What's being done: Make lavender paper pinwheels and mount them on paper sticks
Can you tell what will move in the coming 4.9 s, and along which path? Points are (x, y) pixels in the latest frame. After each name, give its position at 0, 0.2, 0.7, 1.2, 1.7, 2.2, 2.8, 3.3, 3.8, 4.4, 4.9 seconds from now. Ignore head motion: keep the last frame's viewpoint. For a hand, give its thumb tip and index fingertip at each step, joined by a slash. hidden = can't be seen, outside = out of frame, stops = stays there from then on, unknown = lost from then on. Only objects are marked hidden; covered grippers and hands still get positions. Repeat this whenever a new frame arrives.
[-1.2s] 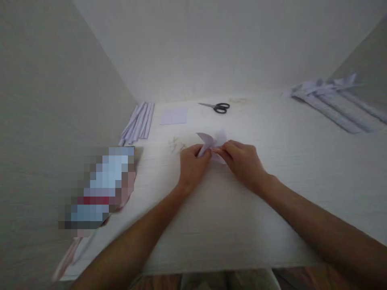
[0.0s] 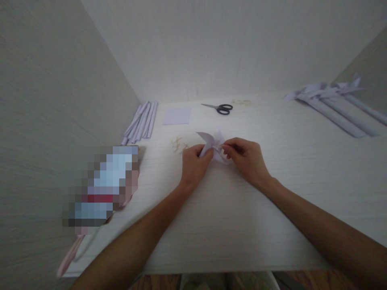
right hand: (223, 147)/(221, 149) (222, 147)/(221, 150) (223, 147)/(222, 150) (223, 147)/(222, 150) (220, 150)/(223, 156) (219, 151)/(220, 157) (222, 152)/(218, 154) (221, 152)/(220, 156) (220, 153)/(216, 157) (226, 147)/(220, 148) (225, 147)/(220, 149)

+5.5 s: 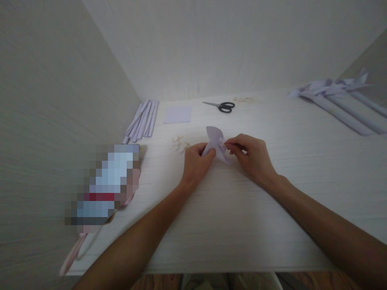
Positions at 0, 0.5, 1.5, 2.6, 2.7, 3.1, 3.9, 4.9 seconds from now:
left hand: (214, 150)/(219, 152) (214, 150)/(218, 154) (216, 152)/(225, 144) stops

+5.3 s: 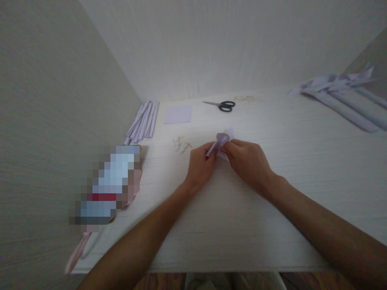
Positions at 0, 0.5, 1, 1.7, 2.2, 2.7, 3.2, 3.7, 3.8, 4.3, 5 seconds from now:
left hand: (218, 148)/(226, 144) (216, 148)/(224, 145) (219, 155)/(227, 142) (217, 151)/(224, 143) (216, 150)/(222, 146) (215, 150)/(222, 147) (215, 150)/(221, 148) (214, 147)/(220, 146) (215, 147)/(219, 146) stops
right hand: (228, 149)/(224, 153) (228, 148)/(225, 152) (229, 146)/(229, 151) (227, 148)/(225, 153) (226, 151)/(222, 156) (226, 151)/(223, 153) (223, 151)/(224, 154) (225, 152)/(216, 153) (224, 151)/(217, 151) (223, 150)/(220, 154) (223, 151)/(219, 155)

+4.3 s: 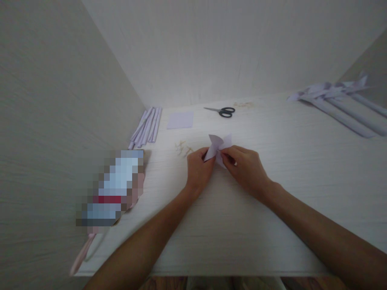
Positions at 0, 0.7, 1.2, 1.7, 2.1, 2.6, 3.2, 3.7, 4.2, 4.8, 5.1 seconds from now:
left hand: (216, 152)/(220, 154) (216, 152)/(220, 153) (215, 154)/(222, 151) (219, 153)/(224, 148) (219, 156)/(226, 147) (220, 156)/(226, 148) (217, 156)/(225, 150) (217, 157)/(224, 150) (218, 154)/(224, 151) (218, 153)/(223, 151) (221, 157)/(224, 146)
right hand: (224, 155)/(221, 158) (223, 155)/(220, 160) (223, 154)/(220, 157) (225, 152)/(223, 154) (227, 151)/(225, 154) (226, 150)/(226, 154) (223, 153)/(224, 158) (224, 160)/(225, 163) (227, 153)/(224, 153) (227, 152)/(222, 152) (226, 149)/(228, 152)

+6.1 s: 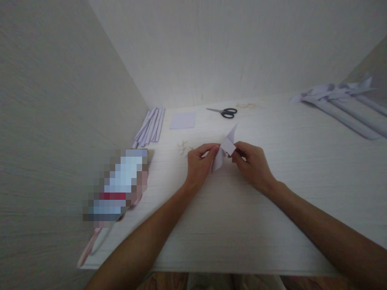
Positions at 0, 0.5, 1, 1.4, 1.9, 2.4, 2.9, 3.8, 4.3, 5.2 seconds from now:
left hand: (219, 147)/(223, 145) (220, 149)/(223, 147) (220, 147)/(223, 147) (218, 147)/(218, 147) (219, 148)/(217, 150) (220, 147)/(218, 151) (221, 148)/(219, 151) (217, 146)/(217, 154) (222, 148)/(225, 156) (218, 149)/(218, 159)
right hand: (230, 150)/(231, 157) (233, 153)/(228, 157) (232, 154)/(228, 160) (228, 150)/(226, 160) (228, 154)/(226, 158) (229, 153)/(226, 160) (229, 153)/(227, 158) (226, 154)/(225, 158) (224, 156)/(222, 141) (225, 154)/(221, 145)

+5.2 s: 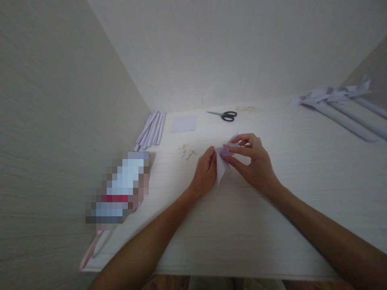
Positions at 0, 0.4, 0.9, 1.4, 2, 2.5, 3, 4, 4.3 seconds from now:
right hand: (225, 156)/(221, 148) (225, 156)/(222, 151) (228, 155)/(227, 143) (219, 160)/(231, 156) (224, 160)/(227, 156) (222, 161)/(227, 159) (231, 154)/(229, 152) (227, 156)/(227, 160) (230, 156)/(229, 161)

